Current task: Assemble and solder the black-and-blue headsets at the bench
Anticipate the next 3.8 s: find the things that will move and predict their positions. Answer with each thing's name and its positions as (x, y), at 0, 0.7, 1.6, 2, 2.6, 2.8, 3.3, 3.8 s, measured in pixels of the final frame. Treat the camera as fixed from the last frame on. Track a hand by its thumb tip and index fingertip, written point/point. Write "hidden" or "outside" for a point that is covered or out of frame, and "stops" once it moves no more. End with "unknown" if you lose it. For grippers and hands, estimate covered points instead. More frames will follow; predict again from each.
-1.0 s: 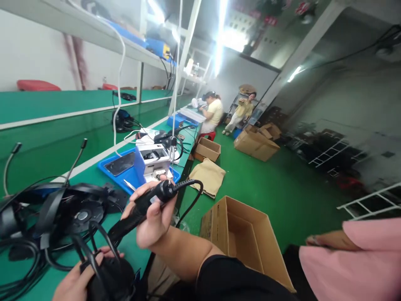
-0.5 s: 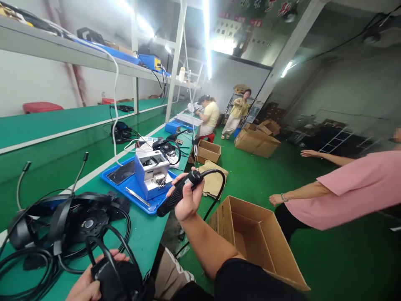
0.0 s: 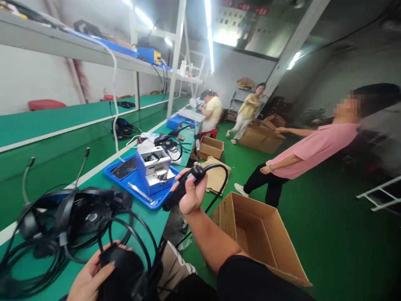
black electric screwdriver: (183, 188) (179, 161) (139, 225) (143, 222) (145, 221) (144, 220) (145, 220) (140, 220)
black-and-blue headset: hidden (126, 267) (129, 258) (127, 259) (125, 261) stops
blue padded headband strip: hidden (131, 217) (115, 214) stops
right hand: (195, 178)/(197, 167) (182, 158)/(191, 148) (146, 231)/(150, 203) (148, 229)/(153, 200) (148, 228)/(155, 198) (150, 225)/(153, 198) (156, 223)/(151, 198) (149, 225)/(146, 199)

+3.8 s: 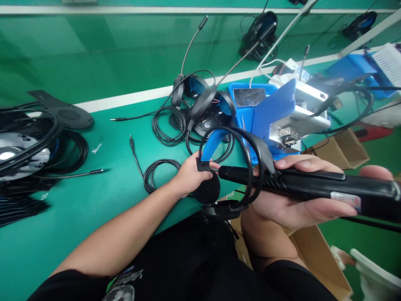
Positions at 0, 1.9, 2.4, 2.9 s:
black electric screwdriver: (310, 186) outside hidden hidden
blue padded headband strip: (228, 134) (243, 153) stops
right hand: (351, 217)/(371, 173) outside unknown

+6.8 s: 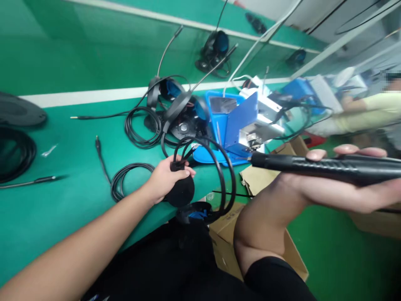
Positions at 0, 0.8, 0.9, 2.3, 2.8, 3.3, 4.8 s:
black electric screwdriver: (329, 168) (326, 149) (317, 141) hidden hidden hidden (262, 262)
black-and-blue headset: (193, 186) (193, 185) (192, 185) (195, 186) (194, 187) (192, 186) (163, 179)
blue padded headband strip: (216, 156) (218, 155) (217, 156) (223, 155) (218, 156) (218, 155) (161, 152)
left hand: (195, 174)/(187, 165) (199, 172)/(188, 165) (200, 174)/(189, 166) (197, 172)/(187, 168) (195, 170)/(187, 166) (194, 170)/(187, 167) (154, 168)/(144, 167)
right hand: outside (375, 134)/(371, 132) (360, 135)/(369, 130) unknown

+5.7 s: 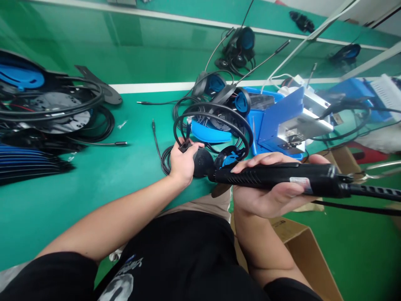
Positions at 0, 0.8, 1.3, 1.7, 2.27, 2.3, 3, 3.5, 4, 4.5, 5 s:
black electric screwdriver: (278, 177) (337, 183) (358, 138) (316, 175) (253, 149) (255, 150) (264, 147) (255, 152) (245, 156) (340, 181) (292, 116)
black-and-blue headset: (207, 152) (203, 155) (203, 155) (202, 154) (205, 141) (204, 138) (205, 142) (205, 143) (203, 144) (208, 156) (203, 189)
blue padded headband strip: (211, 134) (211, 131) (210, 131) (210, 130) (214, 134) (212, 133) (212, 134) (211, 135) (211, 136) (210, 134) (221, 150)
left hand: (200, 145)/(191, 146) (203, 146)/(191, 143) (201, 146)/(191, 144) (202, 145)/(191, 144) (200, 150)/(190, 147) (199, 150)/(190, 147) (198, 150)/(191, 147) (198, 150)/(192, 147) (197, 150)/(191, 147) (202, 148)/(193, 145) (207, 166)/(203, 156)
right hand: (295, 188)/(315, 162) outside outside outside (333, 137)/(329, 135) (332, 138)/(329, 135) (302, 144)/(336, 125) (284, 152)/(332, 127) (272, 162)/(311, 139) outside (265, 161)/(272, 154)

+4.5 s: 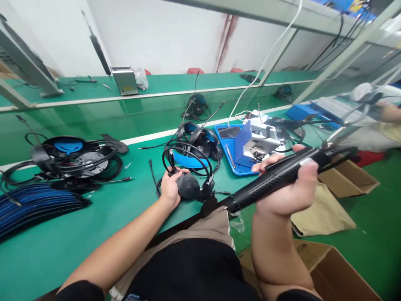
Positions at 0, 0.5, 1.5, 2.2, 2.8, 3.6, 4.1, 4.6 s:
black electric screwdriver: (276, 178) (245, 139) stops
black-and-blue headset: (189, 177) (184, 200) (182, 197) (179, 197) (182, 193) stops
blue padded headband strip: (188, 161) (193, 170) (242, 157) (236, 157) (236, 157) (231, 159) (226, 155) (225, 153)
left hand: (183, 172)/(178, 171) (184, 182)/(182, 176) (180, 173)/(179, 172) (180, 167)/(185, 165) (184, 168)/(192, 163) (185, 168)/(189, 170) (184, 167)/(188, 166) (183, 168)/(188, 165)
right hand: (301, 163)/(285, 150) (230, 174)/(238, 169) (229, 162)/(229, 164) (220, 161)/(228, 157) (209, 162)/(211, 159) (202, 163)/(204, 163) (197, 162)/(199, 165) (194, 163)/(196, 167)

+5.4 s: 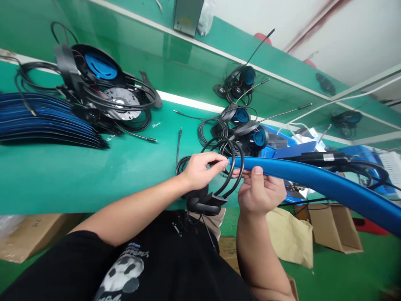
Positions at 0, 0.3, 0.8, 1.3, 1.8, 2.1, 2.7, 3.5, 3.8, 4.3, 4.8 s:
blue padded headband strip: (313, 178) (288, 154) (238, 138) (253, 131) (260, 114) (257, 113) (256, 118) (269, 113) (276, 108) (256, 126) (287, 140)
left hand: (229, 163)/(228, 168) (228, 166)/(225, 160) (231, 155)/(212, 152) (228, 148)/(214, 147) (234, 151)/(219, 143) (236, 153)/(217, 142) (238, 152)/(217, 142) (235, 146)/(216, 141) (230, 146)/(215, 143) (230, 149)/(217, 145) (230, 149)/(220, 146)
right hand: (257, 166)/(251, 170) (240, 165)/(233, 167) (265, 177)/(261, 171) (261, 170)/(262, 170) (262, 172)/(261, 174) (262, 171)/(265, 171) (267, 175)/(263, 175) (217, 178)/(212, 176) (216, 175)/(213, 177) stops

